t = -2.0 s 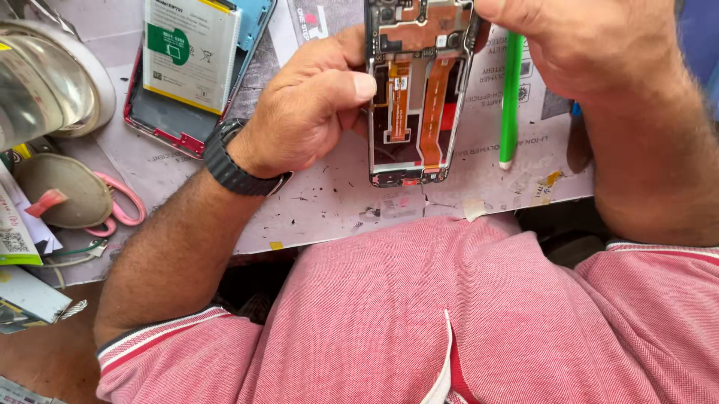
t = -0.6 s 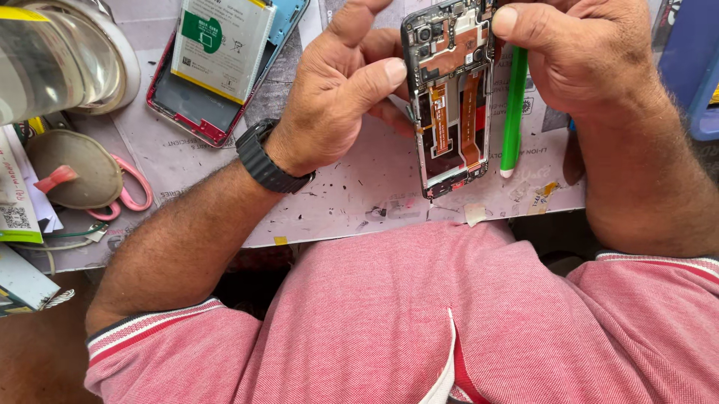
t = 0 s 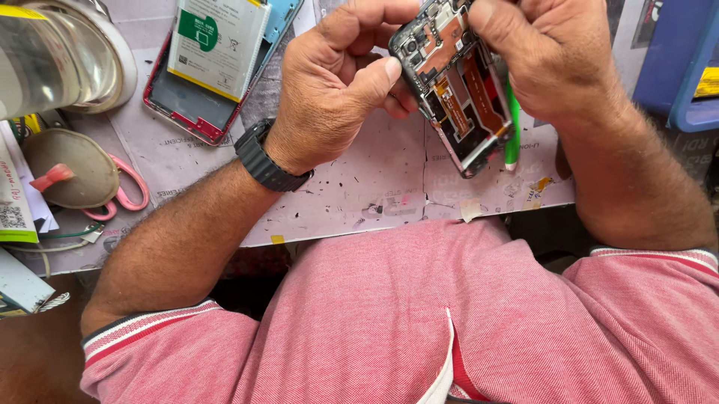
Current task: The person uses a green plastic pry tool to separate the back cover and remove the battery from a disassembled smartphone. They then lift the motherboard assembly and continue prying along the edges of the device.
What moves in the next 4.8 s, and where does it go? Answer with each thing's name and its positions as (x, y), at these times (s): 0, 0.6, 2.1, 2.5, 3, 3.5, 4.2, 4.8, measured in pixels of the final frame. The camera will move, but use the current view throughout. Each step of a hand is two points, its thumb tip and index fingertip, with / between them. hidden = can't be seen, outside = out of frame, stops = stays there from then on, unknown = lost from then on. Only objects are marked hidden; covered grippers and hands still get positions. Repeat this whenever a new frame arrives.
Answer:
opened smartphone chassis with orange flex cables: (455, 84) (441, 66) (452, 98) (445, 96) (436, 98) (438, 96) (453, 96) (448, 108)
left hand: (391, 64)/(406, 12) (385, 55)/(383, 1) (397, 69)/(384, 70) (406, 74)/(376, 72) (409, 86)/(370, 84) (406, 82)/(378, 87) (413, 75)/(387, 74) (421, 85)/(379, 65)
right hand: (480, 11)/(469, 26) (440, 104)/outside (479, 165)/(404, 38) (480, 165)/(401, 45) (480, 165)/(403, 47) (477, 164)/(406, 46) (481, 165)/(412, 46) (477, 165)/(402, 60)

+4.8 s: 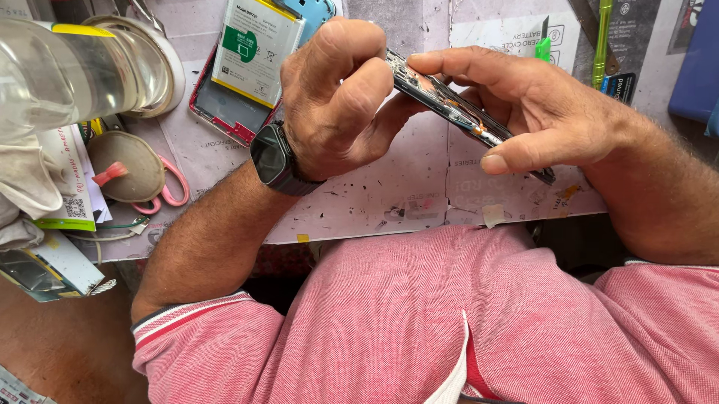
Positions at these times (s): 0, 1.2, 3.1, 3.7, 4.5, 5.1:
opened smartphone chassis with orange flex cables: (462, 113) (458, 117) (388, 85) (396, 98) (407, 123) (404, 120)
green utility knife: (543, 52) (543, 52) (543, 52) (635, 160) (690, 69) (682, 83)
left hand: (436, 90)/(394, 71) (432, 88)/(385, 75) (366, 47)/(381, 11) (413, 72)/(408, 35) (417, 121)/(422, 33) (420, 125)/(416, 40)

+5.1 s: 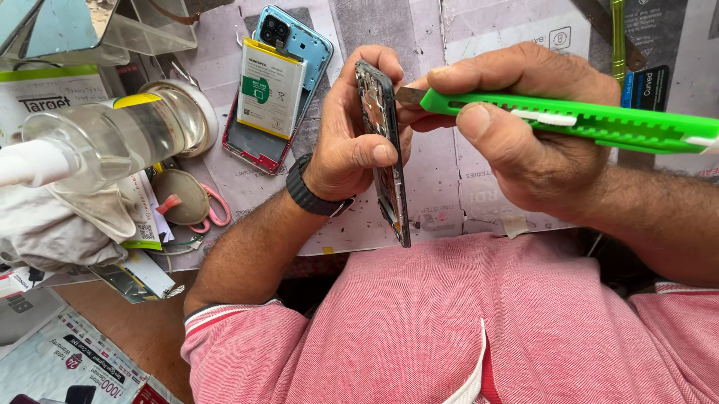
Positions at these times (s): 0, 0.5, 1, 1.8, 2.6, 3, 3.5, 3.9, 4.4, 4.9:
opened smartphone chassis with orange flex cables: (383, 146) (384, 147) (389, 157) (382, 136) (378, 149) (380, 148) (389, 144) (399, 144) (407, 139) (412, 138)
green utility knife: (567, 119) (563, 136) (534, 155) (520, 130) (481, 164) (478, 170) (514, 184) (512, 213) (518, 212) (524, 213)
left hand: (391, 152)/(392, 69) (389, 158)/(395, 69) (377, 158)/(408, 74) (388, 126)/(348, 39) (380, 154)/(382, 55) (382, 150)/(373, 66) (356, 106)/(384, 90) (362, 102)/(385, 104) (365, 97)/(384, 110) (361, 99)/(379, 119)
right hand: (473, 112)/(450, 83) (466, 121)/(441, 91) (442, 128)/(428, 100) (438, 111)/(425, 87) (423, 143)/(405, 105) (412, 147)/(400, 113) (446, 162)/(431, 127) (451, 188)/(442, 158) (459, 185)/(451, 162) (466, 191)/(462, 167)

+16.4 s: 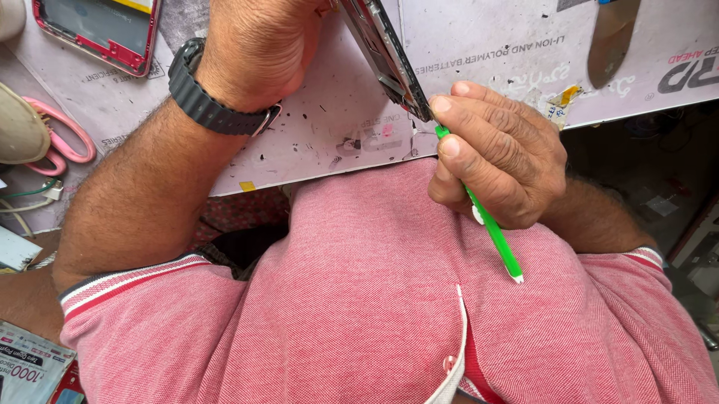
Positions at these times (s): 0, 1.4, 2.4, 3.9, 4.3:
opened smartphone chassis with orange flex cables: hidden hidden (439, 4) (395, 15) (395, 15)
green utility knife: (479, 205) hidden hidden outside outside
right hand: (443, 147)/(447, 137) (480, 87)/(467, 19) outside/(354, 67) outside outside

